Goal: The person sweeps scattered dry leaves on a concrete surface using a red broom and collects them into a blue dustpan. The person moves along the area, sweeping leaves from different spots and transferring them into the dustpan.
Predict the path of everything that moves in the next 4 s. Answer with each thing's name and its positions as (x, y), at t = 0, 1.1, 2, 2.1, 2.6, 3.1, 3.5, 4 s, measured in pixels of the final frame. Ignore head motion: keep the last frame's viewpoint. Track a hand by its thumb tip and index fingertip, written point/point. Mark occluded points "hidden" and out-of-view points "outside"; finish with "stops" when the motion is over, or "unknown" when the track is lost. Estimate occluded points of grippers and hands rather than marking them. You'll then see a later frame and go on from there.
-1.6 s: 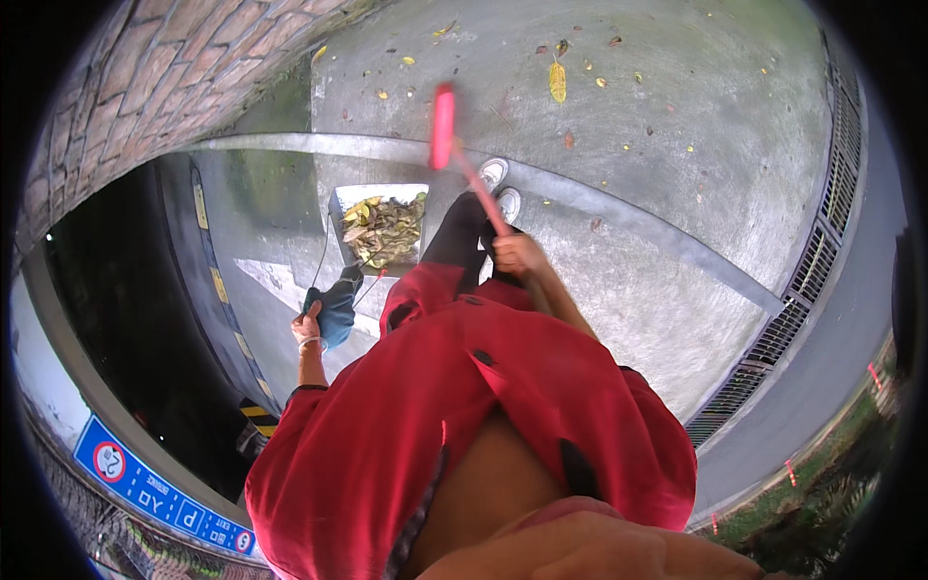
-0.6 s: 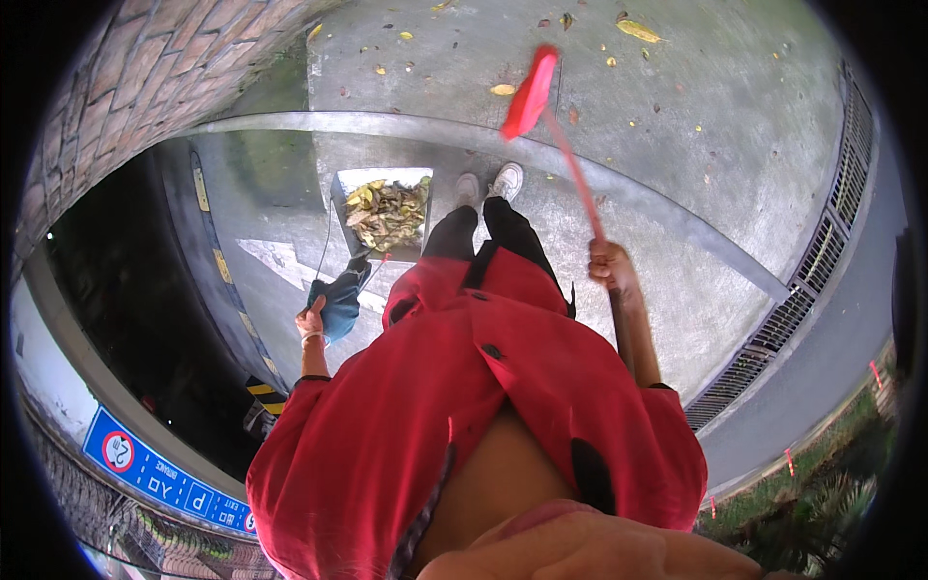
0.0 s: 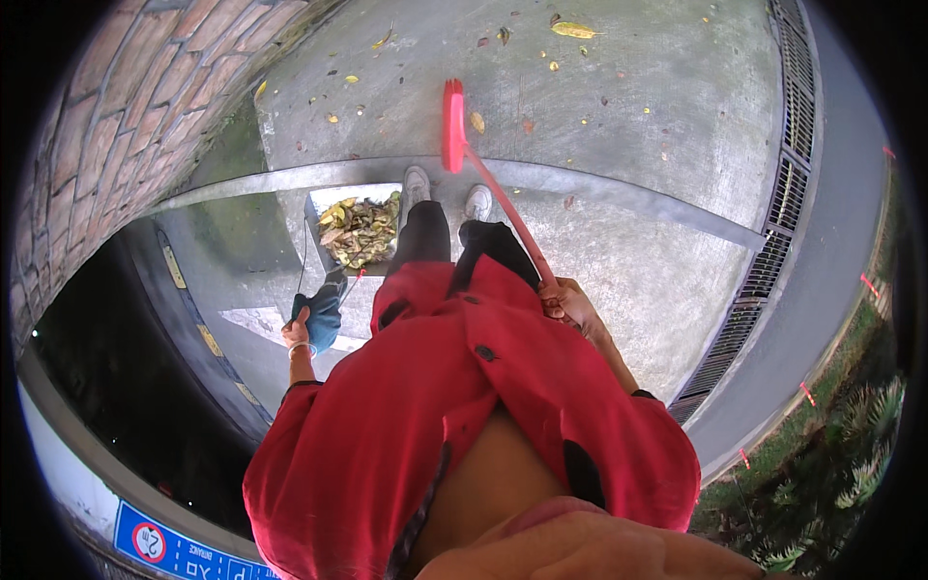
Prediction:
red broom: (493, 186) (584, 134) (523, 159) (494, 143) (422, 68) (357, 124) (410, 36) (273, 154)
blue-gray dustpan with cloth-wrapped handle: (355, 232) (329, 221) (326, 227) (327, 229) (335, 234) (338, 239) (345, 252) (323, 240)
left hand: (305, 308)/(300, 320) (282, 293)/(280, 302) (304, 309)/(305, 319) (305, 312)/(307, 321) (302, 322)/(304, 335) (327, 342)/(334, 355) (337, 329)/(345, 344) (323, 333)/(332, 347)
right hand: (544, 295)/(544, 292) (564, 210)/(567, 210) (558, 263)/(572, 270) (545, 224)/(558, 229) (493, 172)/(499, 168) (409, 145)/(421, 137) (473, 93)/(477, 86) (293, 161)/(305, 148)

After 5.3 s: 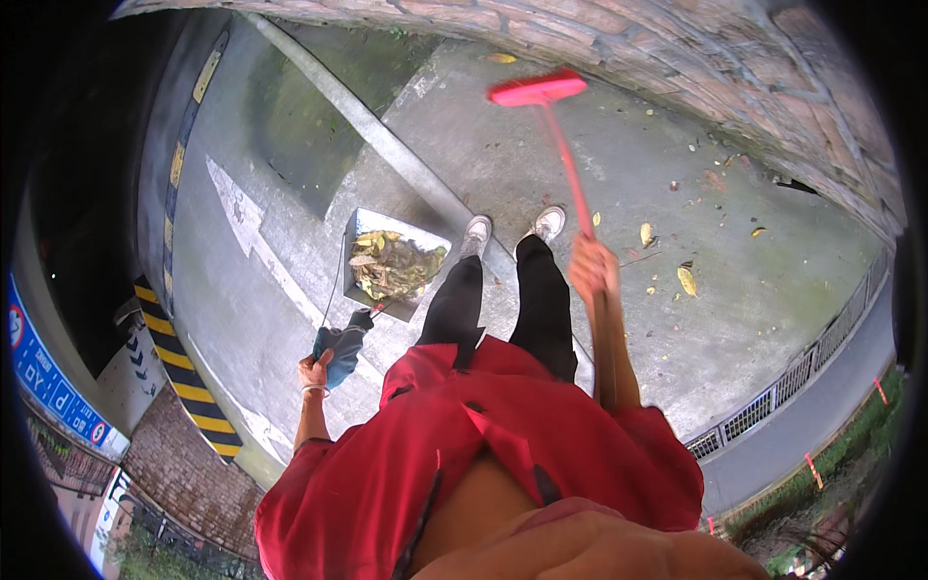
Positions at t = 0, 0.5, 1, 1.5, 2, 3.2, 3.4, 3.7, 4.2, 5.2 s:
red broom: (567, 162) (512, 204) (592, 233) (485, 260) (624, 325) (604, 440) (540, 430) (591, 468) (465, 532) (381, 466)
blue-gray dustpan with cloth-wrapped handle: (392, 265) (394, 255) (381, 252) (380, 262) (377, 261) (440, 278) (443, 278) (444, 286) (436, 313) (419, 265)
left hand: (328, 351)/(325, 361) (324, 331)/(317, 338) (322, 336)/(316, 346) (304, 325)/(296, 327) (301, 321)/(292, 326) (300, 306)/(283, 295) (294, 306)/(275, 293) (306, 311)/(286, 293) (301, 331)/(273, 304) (303, 228)/(296, 214)
right hand: (589, 239)/(595, 248) (528, 301)/(536, 313) (583, 306)/(593, 323) (494, 348)/(502, 356) (571, 397)/(574, 399) (527, 504)/(533, 503) (504, 475)/(503, 478) (520, 502)/(517, 500) (400, 545)/(400, 553) (354, 458)/(351, 462)

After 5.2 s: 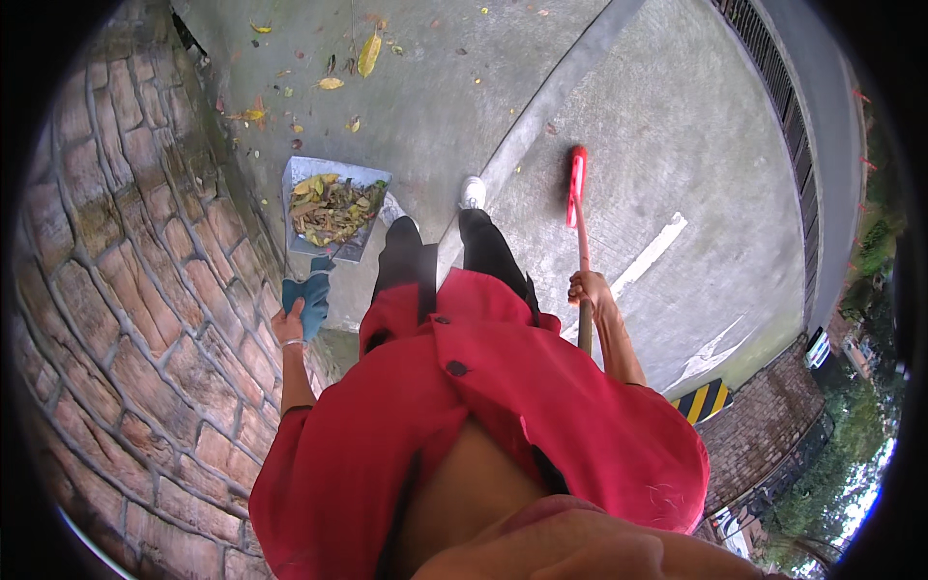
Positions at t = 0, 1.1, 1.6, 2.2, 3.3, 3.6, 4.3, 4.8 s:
red broom: (581, 236) (444, 14) (323, 75) (267, 89) (225, 18) outside (289, 9) (324, 122)
blue-gray dustpan with cloth-wrapped handle: (334, 210) (365, 215) (362, 246) (399, 257) (353, 231) (362, 222) stops
left hand: (298, 297)/(298, 304) (374, 303)/(377, 320) (418, 333)/(423, 342) (463, 341)/(475, 352) (420, 324)/(430, 335) (422, 325)/(428, 336) (420, 316)/(426, 329) (410, 328)/(414, 337)
right hand: (574, 273)/(576, 278) (524, 50)/(543, 46) (452, 61)/(450, 54) (301, 47)/(305, 40) (280, 12)/(288, 4) (293, 1)/outside (381, 23)/(379, 18) (389, 98)/(396, 81)

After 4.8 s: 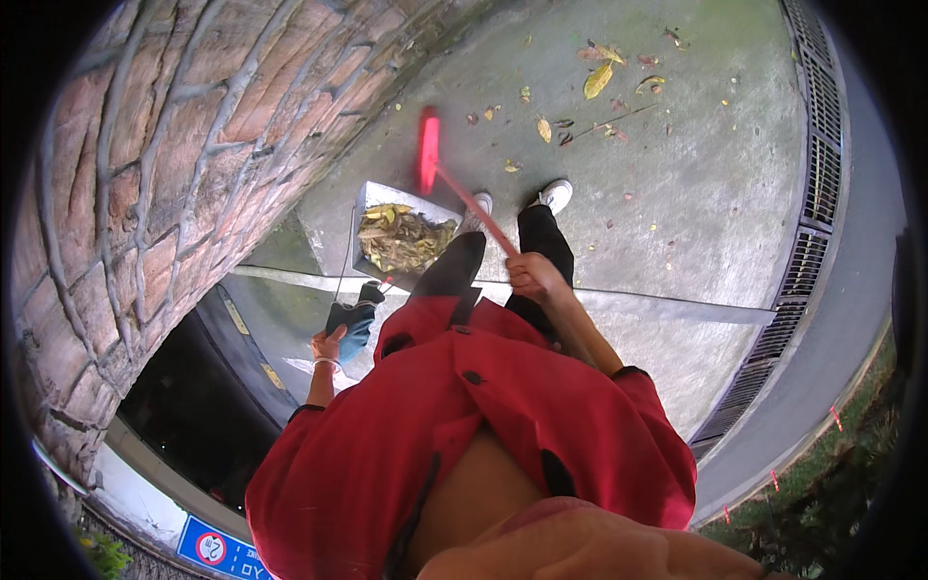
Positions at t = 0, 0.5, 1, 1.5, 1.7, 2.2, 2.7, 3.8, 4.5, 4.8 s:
red broom: (476, 209) (612, 197) (567, 233) (542, 282) (590, 254) (563, 125) (709, 114) (600, 80) (597, 93) (672, 132)
blue-gray dustpan with cloth-wrapped handle: (403, 236) (401, 227) (401, 221) (399, 220) (398, 215) (416, 196) (461, 151) (474, 119) (468, 130) (468, 127)
left hand: (343, 327)/(338, 328) (348, 311)/(341, 317) (338, 306)/(331, 314) (336, 285)/(328, 292) (336, 286)/(327, 291) (353, 262)/(339, 268) (383, 221)/(369, 234) (413, 149)/(391, 157) (398, 170)/(374, 179) (404, 170)/(385, 176)
right hand: (513, 263)/(529, 267) (598, 322)/(600, 321) (573, 336)/(574, 337) (559, 373)/(563, 374) (595, 343)/(594, 346) (569, 221)/(576, 221) (697, 201)/(706, 204) (601, 163)/(609, 167) (598, 179)/(602, 183) (644, 266)/(646, 262)

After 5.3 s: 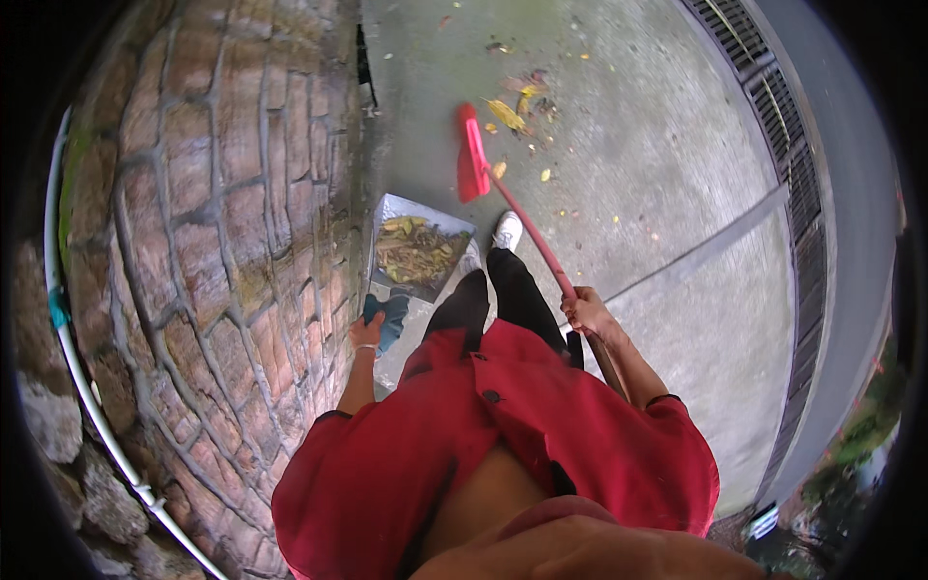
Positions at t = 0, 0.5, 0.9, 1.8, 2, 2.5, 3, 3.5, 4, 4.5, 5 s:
red broom: (525, 222) (636, 279) (605, 309) (662, 227) (662, 286) (660, 205) (632, 359) (719, 206) (720, 161) (752, 119) (747, 83)
blue-gray dustpan with cloth-wrapped handle: (416, 249) (426, 186) (426, 132) (425, 120) (428, 112) stops
left hand: (381, 313)/(369, 322) (367, 231)/(349, 235) (366, 166)/(353, 171) (384, 135)/(360, 124) (372, 128)/(345, 112) (553, 192)/(567, 158) (557, 225)/(572, 203) (678, 303)/(680, 292) (688, 208)/(685, 198) (733, 188)/(735, 179) (730, 140)/(730, 135)
right hand: (564, 306)/(566, 307) (605, 399)/(611, 397) (595, 335)/(602, 344) (624, 322)/(631, 324) (636, 310)/(636, 311) (616, 323)/(620, 321) (599, 377)/(602, 384) (665, 313)/(663, 312) (741, 246)/(733, 241) (811, 264)/(809, 261) (802, 227)/(796, 222)

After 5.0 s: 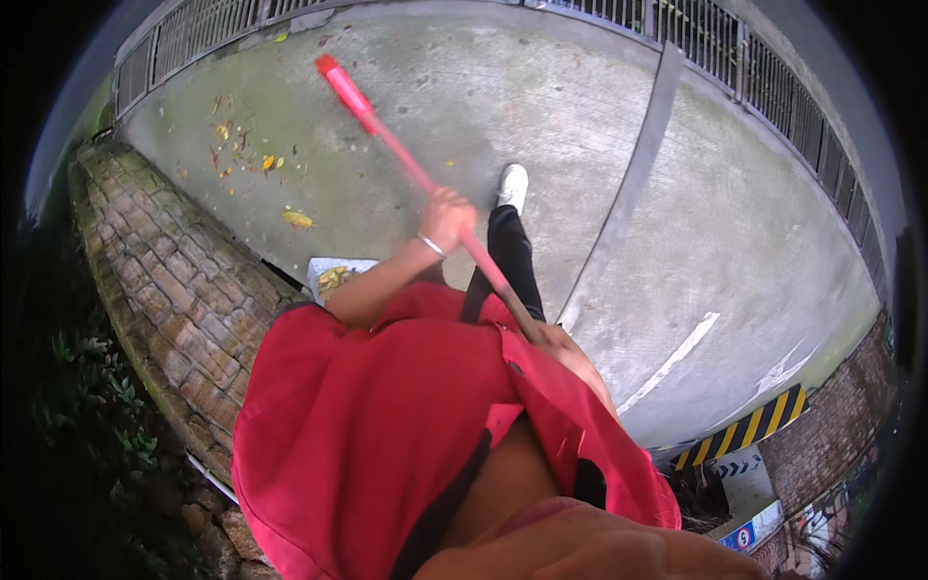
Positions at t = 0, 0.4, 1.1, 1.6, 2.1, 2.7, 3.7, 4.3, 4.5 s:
red broom: (420, 177) (638, 133) (638, 132) (391, 89) (459, 124) (443, 78) (272, 76) (219, 43) (238, 14)
left hand: (472, 228)/(465, 228) (633, 193)/(630, 190) (644, 217)/(647, 207) (484, 160)/(472, 157) (513, 204)/(508, 194) (505, 139)/(500, 131) (368, 81)/(354, 77) (284, 19)/(280, 24) (301, 3)/(296, 5)
right hand: (524, 349)/(519, 343) (617, 284)/(621, 278) (641, 309)/(648, 299) (555, 262)/(542, 256) (546, 284)/(542, 280) (500, 228)/(505, 220) (319, 116)/(325, 119) outside outside

